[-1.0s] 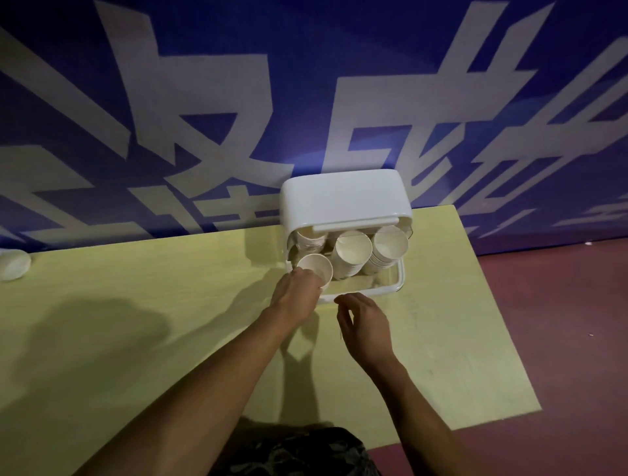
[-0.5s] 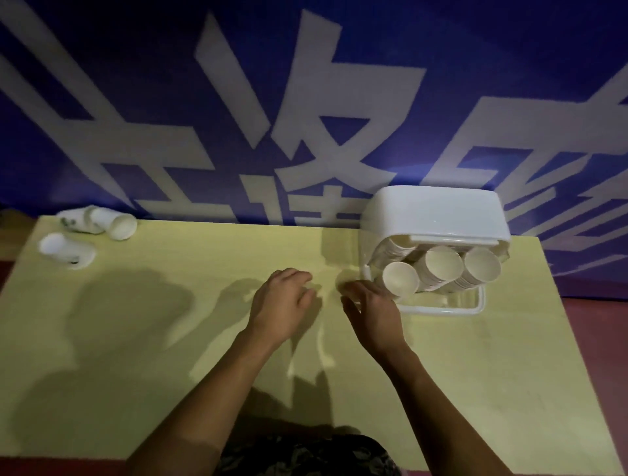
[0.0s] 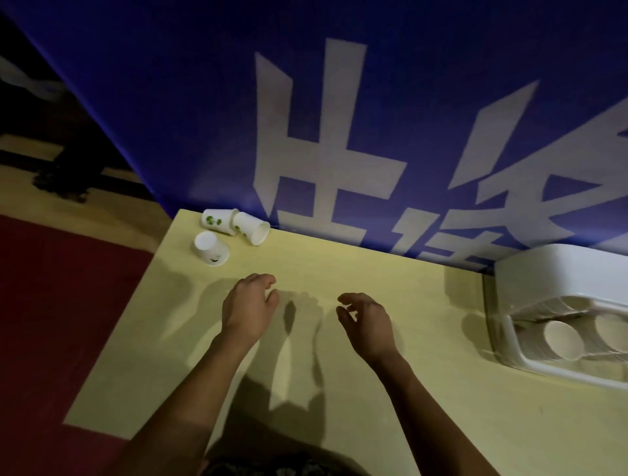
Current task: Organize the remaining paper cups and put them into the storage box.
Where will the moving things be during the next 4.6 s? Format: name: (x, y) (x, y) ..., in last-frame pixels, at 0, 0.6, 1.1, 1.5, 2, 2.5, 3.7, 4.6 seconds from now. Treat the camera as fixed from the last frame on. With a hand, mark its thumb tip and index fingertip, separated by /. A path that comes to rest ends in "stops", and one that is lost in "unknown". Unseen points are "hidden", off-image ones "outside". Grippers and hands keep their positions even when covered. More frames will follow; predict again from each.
white paper cup with dark print: (211, 248) (213, 244) (216, 251) (234, 245) (301, 299) (406, 327) (577, 344) hidden
white paper cup with green print: (251, 229) (251, 229) (251, 225) (262, 236) (331, 261) (450, 321) (609, 330) (583, 342)
left hand: (273, 291)/(272, 279) (212, 247)/(208, 226) (209, 248)/(204, 230) (224, 251)/(210, 239) (298, 288)/(297, 271) (420, 329)/(418, 331) (611, 352)/(611, 346) (478, 336)/(473, 311)
right hand: (338, 309)/(338, 300) (261, 259)/(261, 259) (253, 234)/(255, 239) (263, 250)/(260, 255) (328, 287)/(325, 278) (464, 342)/(461, 347) (592, 369)/(590, 355) (509, 354)/(504, 338)

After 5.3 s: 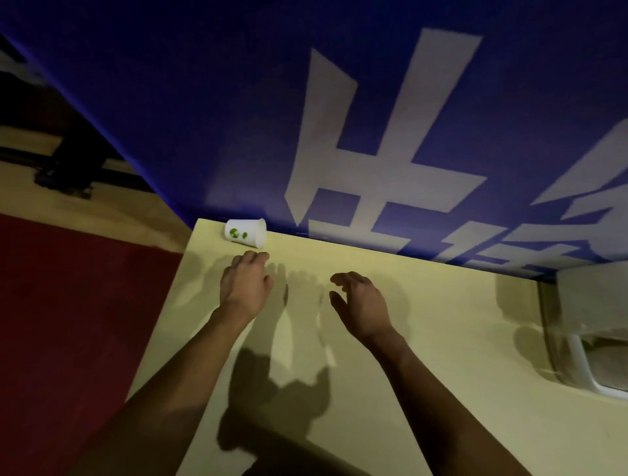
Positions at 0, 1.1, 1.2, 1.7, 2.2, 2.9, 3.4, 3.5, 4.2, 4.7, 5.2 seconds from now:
white paper cup with green print: (245, 233) (299, 266) (305, 285) (508, 388) outside outside outside stops
left hand: (268, 274)/(265, 253) (294, 278)/(297, 283) (306, 293)/(310, 296) (525, 421)/(526, 412) outside outside outside outside/(627, 364) outside/(617, 348) outside outside
right hand: (332, 291)/(331, 278) (333, 297)/(332, 286) (352, 311)/(351, 299) (550, 424)/(547, 404) outside outside outside outside outside outside outside

